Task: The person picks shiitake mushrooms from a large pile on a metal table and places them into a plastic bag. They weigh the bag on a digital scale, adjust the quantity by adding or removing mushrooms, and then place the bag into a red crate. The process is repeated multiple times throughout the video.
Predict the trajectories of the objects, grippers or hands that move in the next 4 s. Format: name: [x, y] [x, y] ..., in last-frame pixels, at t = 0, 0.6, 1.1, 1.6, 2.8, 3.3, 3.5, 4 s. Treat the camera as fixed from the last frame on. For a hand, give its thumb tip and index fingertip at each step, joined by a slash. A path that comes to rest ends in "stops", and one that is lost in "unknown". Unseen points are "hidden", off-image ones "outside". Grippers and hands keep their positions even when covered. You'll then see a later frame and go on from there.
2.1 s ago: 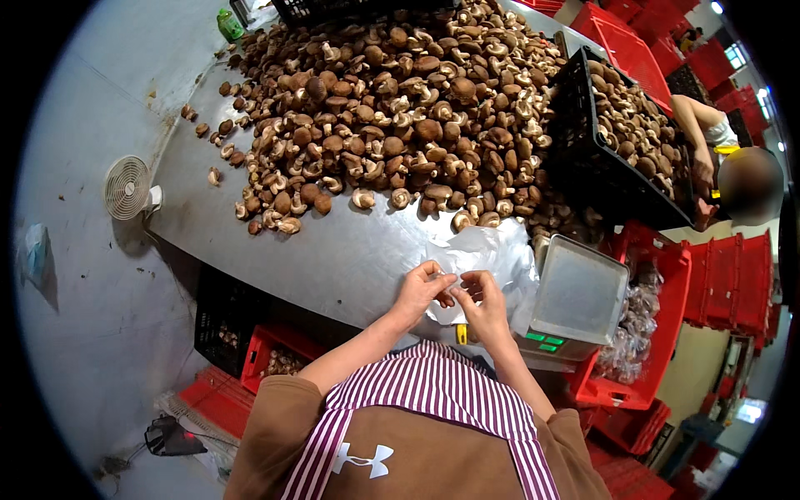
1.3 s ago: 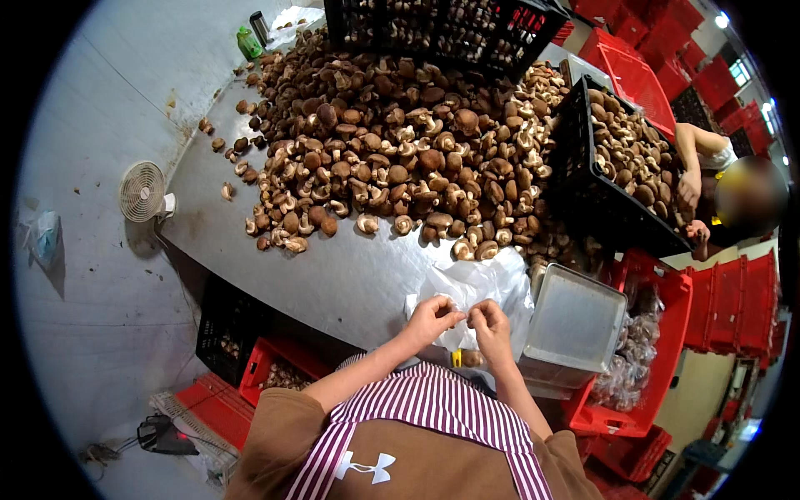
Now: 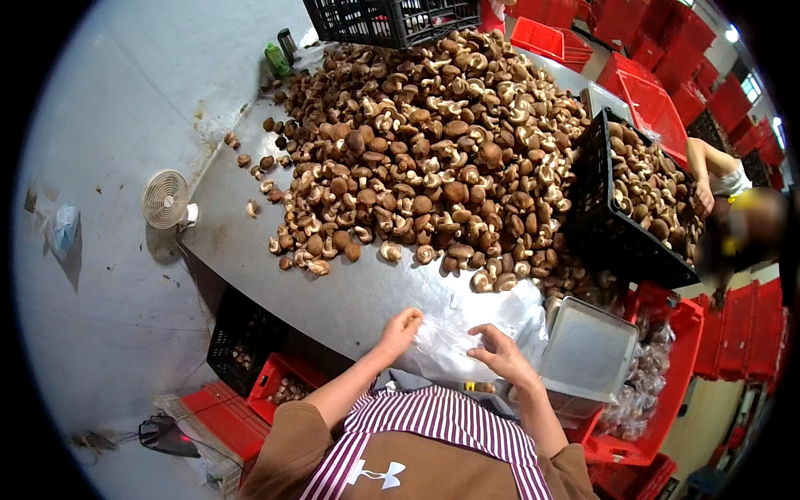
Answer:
clear plastic bag: [450, 346] [444, 329] [463, 335] stops
handful of shiitake mushrooms: hidden [451, 226] [434, 264] [428, 281] [404, 297] stops
shiitake mushroom: hidden hidden [481, 278] [446, 253] hidden hidden hidden hidden
left hand: [419, 322]/[421, 318] [451, 232]/[448, 224] [423, 254]/[433, 251] [426, 251]/[445, 252] [399, 276]/[411, 282] [405, 282]/[415, 290] stops
right hand: [471, 349]/[473, 338] [467, 337]/[469, 334] [479, 270]/[490, 271] [452, 258]/[456, 250] [427, 176]/[428, 148] [457, 177]/[458, 154] [466, 167]/[476, 137] [463, 242]/[462, 216]

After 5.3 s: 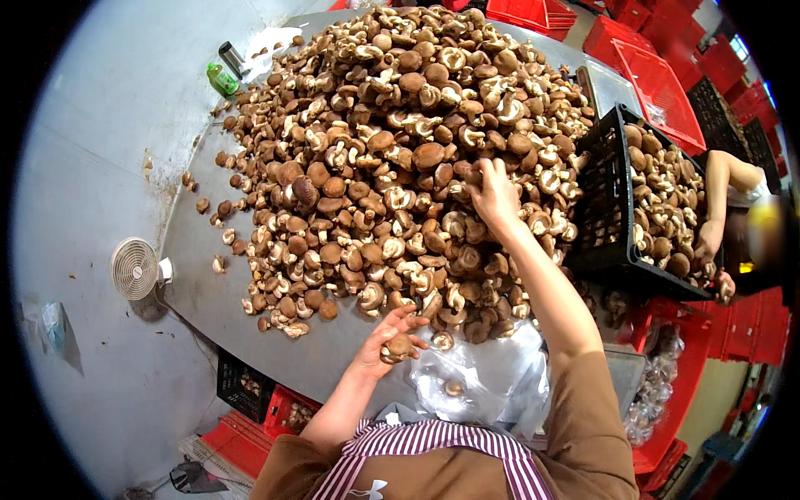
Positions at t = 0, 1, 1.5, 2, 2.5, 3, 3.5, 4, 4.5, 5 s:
handful of shiitake mushrooms: [396, 349] [392, 358] [401, 361] [407, 384] [407, 422] [313, 470] hidden hidden hidden hidden
shiitake mushroom: hidden [429, 268] [414, 257] [423, 332] [402, 396] hidden hidden hidden hidden hidden
left hand: [394, 330]/[414, 307] [383, 340]/[398, 333] [395, 345]/[413, 332] [388, 360]/[421, 347] [392, 404]/[409, 397] [303, 472]/[315, 468] [365, 342]/[361, 329] [464, 267]/[460, 240] [444, 310]/[446, 293] [430, 317]/[429, 302]
right hand: [471, 185]/[481, 165] [433, 266]/[438, 254] [420, 256]/[410, 248] [431, 330]/[421, 313] [421, 390]/[414, 373] [454, 392]/[450, 380] [467, 348]/[464, 336] [487, 219]/[491, 196] [465, 310]/[466, 281] [507, 155]/[521, 125]

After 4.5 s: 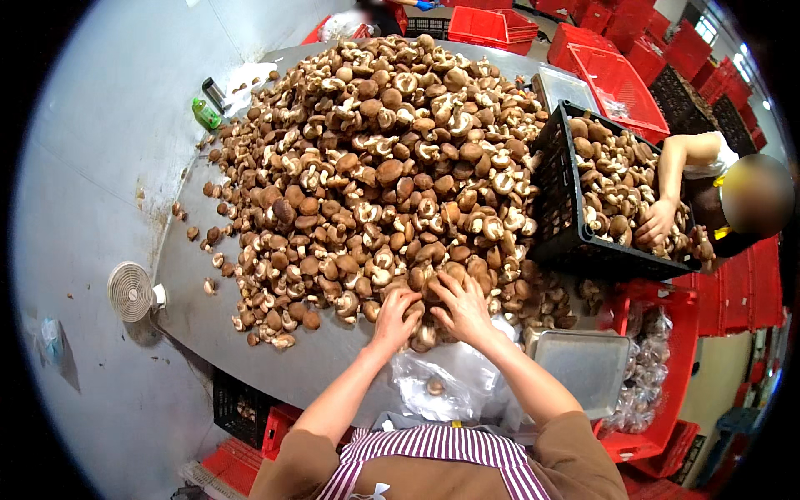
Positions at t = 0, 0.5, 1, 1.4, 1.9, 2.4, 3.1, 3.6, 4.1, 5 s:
handful of shiitake mushrooms: hidden [409, 323] [410, 337] [403, 347] [411, 343] [402, 336] [405, 339] [407, 344] [403, 348] hidden
shiitake mushroom: hidden hidden hidden hidden [447, 207] [447, 187] hidden hidden hidden hidden
shiitake mushroom: hidden hidden hidden hidden hidden hidden hidden [481, 190] [446, 246] hidden
left hand: [418, 312]/[418, 296] [405, 320]/[404, 306] [409, 315]/[420, 318] [397, 329]/[405, 326] [409, 319]/[422, 319] [393, 310]/[405, 302] [397, 314]/[411, 309] [399, 321]/[413, 315] [393, 324]/[406, 314] [297, 390]/[290, 388]
right hand: [437, 309]/[435, 282] [466, 164]/[477, 136] [448, 262]/[445, 241] [469, 190]/[475, 179] [460, 205]/[456, 202] [446, 195]/[448, 189] [463, 183]/[460, 164] [489, 189]/[483, 172] [458, 254]/[448, 222] [415, 293]/[404, 276]

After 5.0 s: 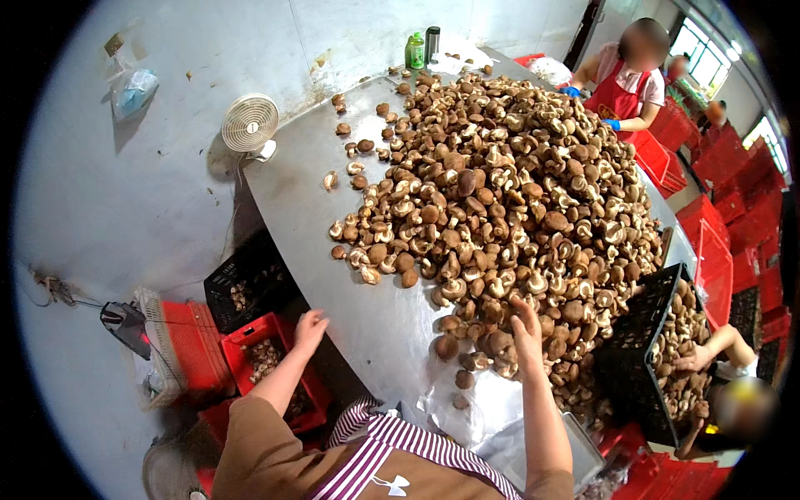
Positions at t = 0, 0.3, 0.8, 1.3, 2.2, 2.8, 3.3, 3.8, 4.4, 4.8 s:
handful of shiitake mushrooms: hidden hidden hidden hidden [501, 325] [488, 364] [478, 366] [503, 350] stops
shiitake mushroom: hidden hidden hidden hidden hidden hidden hidden [536, 201] [509, 342] [506, 339]
left hand: [326, 320]/[319, 314] [408, 244]/[403, 229] [474, 274]/[469, 240] [512, 333]/[532, 320] [505, 321]/[514, 309] [486, 218]/[487, 210] [533, 167]/[523, 147] [537, 211]/[534, 190] [521, 183]/[522, 171] [515, 172]/[515, 170]
right hand: [514, 319]/[513, 300] [507, 270]/[508, 250] [479, 241]/[480, 222] [556, 333]/[565, 312] [521, 310]/[510, 301] [503, 350]/[491, 353] [487, 353]/[475, 355] [517, 331]/[504, 328] [527, 341]/[510, 332] [524, 336]/[509, 332]

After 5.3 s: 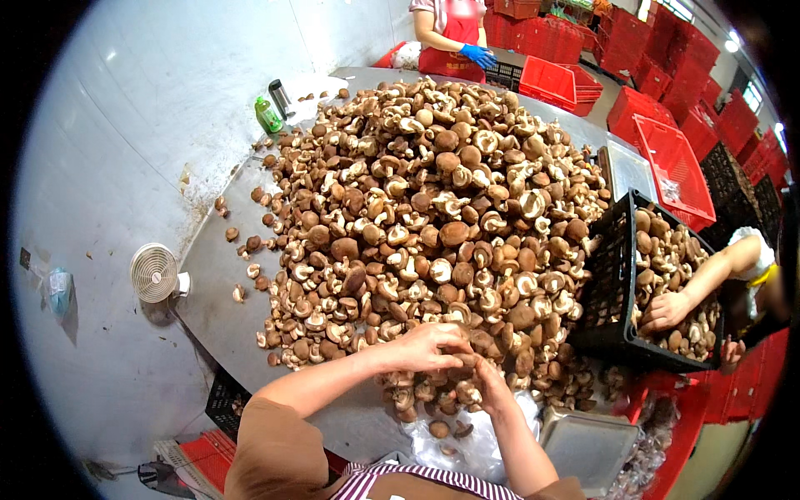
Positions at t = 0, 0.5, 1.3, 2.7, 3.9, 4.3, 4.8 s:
clear plastic bag: [452, 447] [452, 447] [452, 447] [452, 447] [452, 447] [452, 447] [462, 462]
handful of shiitake mushrooms: [468, 381] [468, 404] [462, 409] [481, 409] hidden hidden hidden
shiitake mushroom: [465, 357] [469, 392] [460, 400] [486, 392] hidden hidden hidden
left hand: [462, 363]/[472, 348] [455, 174]/[458, 155] [462, 176]/[458, 162] [428, 302]/[434, 269] outside [397, 473]/[405, 476] [445, 456]/[439, 438]
right hand: [482, 359]/[460, 352] [493, 386]/[463, 386] [481, 392]/[459, 393] [508, 392]/[475, 385] outside/[370, 492] [475, 463]/[483, 452] [487, 462]/[484, 459]

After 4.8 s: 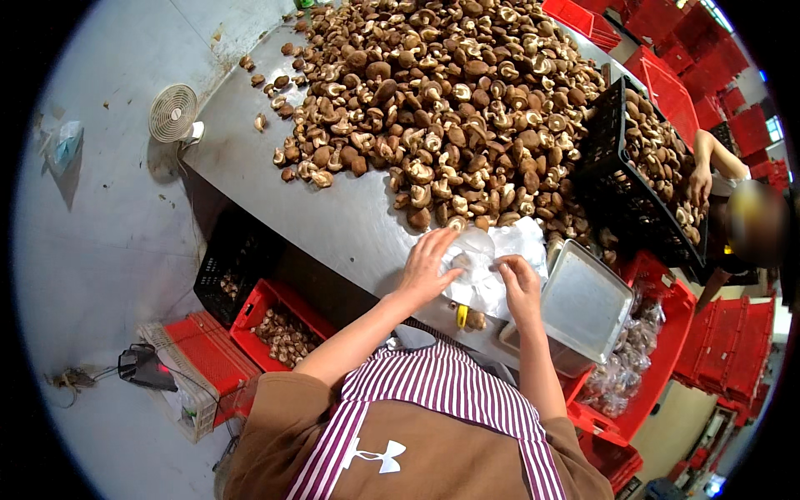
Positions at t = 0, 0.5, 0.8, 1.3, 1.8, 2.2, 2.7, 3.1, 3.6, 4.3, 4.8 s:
clear plastic bag: [475, 269] [465, 257] [439, 276] [385, 275] [408, 219] [419, 205] [438, 207] [435, 219] [428, 228] [434, 217] [614, 273]
scooped batch of shiitake mushrooms: hidden hidden hidden hidden hidden [424, 187] [442, 195] [438, 210] [429, 223] [431, 215] [592, 263]
left hand: [457, 265]/[453, 238] [420, 239]/[422, 238] [387, 263]/[398, 265] [326, 261]/[337, 257] [387, 160]/[392, 173] [398, 159]/[401, 170] [432, 153]/[425, 172] [431, 192]/[427, 187] [408, 219]/[413, 215] [385, 204]/[395, 204] [558, 257]/[568, 236]
right hand: [502, 265]/[499, 264] [500, 294]/[504, 282] [495, 268]/[489, 277] [449, 260]/[436, 256] [456, 231]/[446, 222] [479, 188]/[461, 190] [482, 191]/[477, 200] [463, 192]/[469, 196] [447, 228]/[455, 203] [503, 224]/[497, 208] [668, 308]/[673, 285]

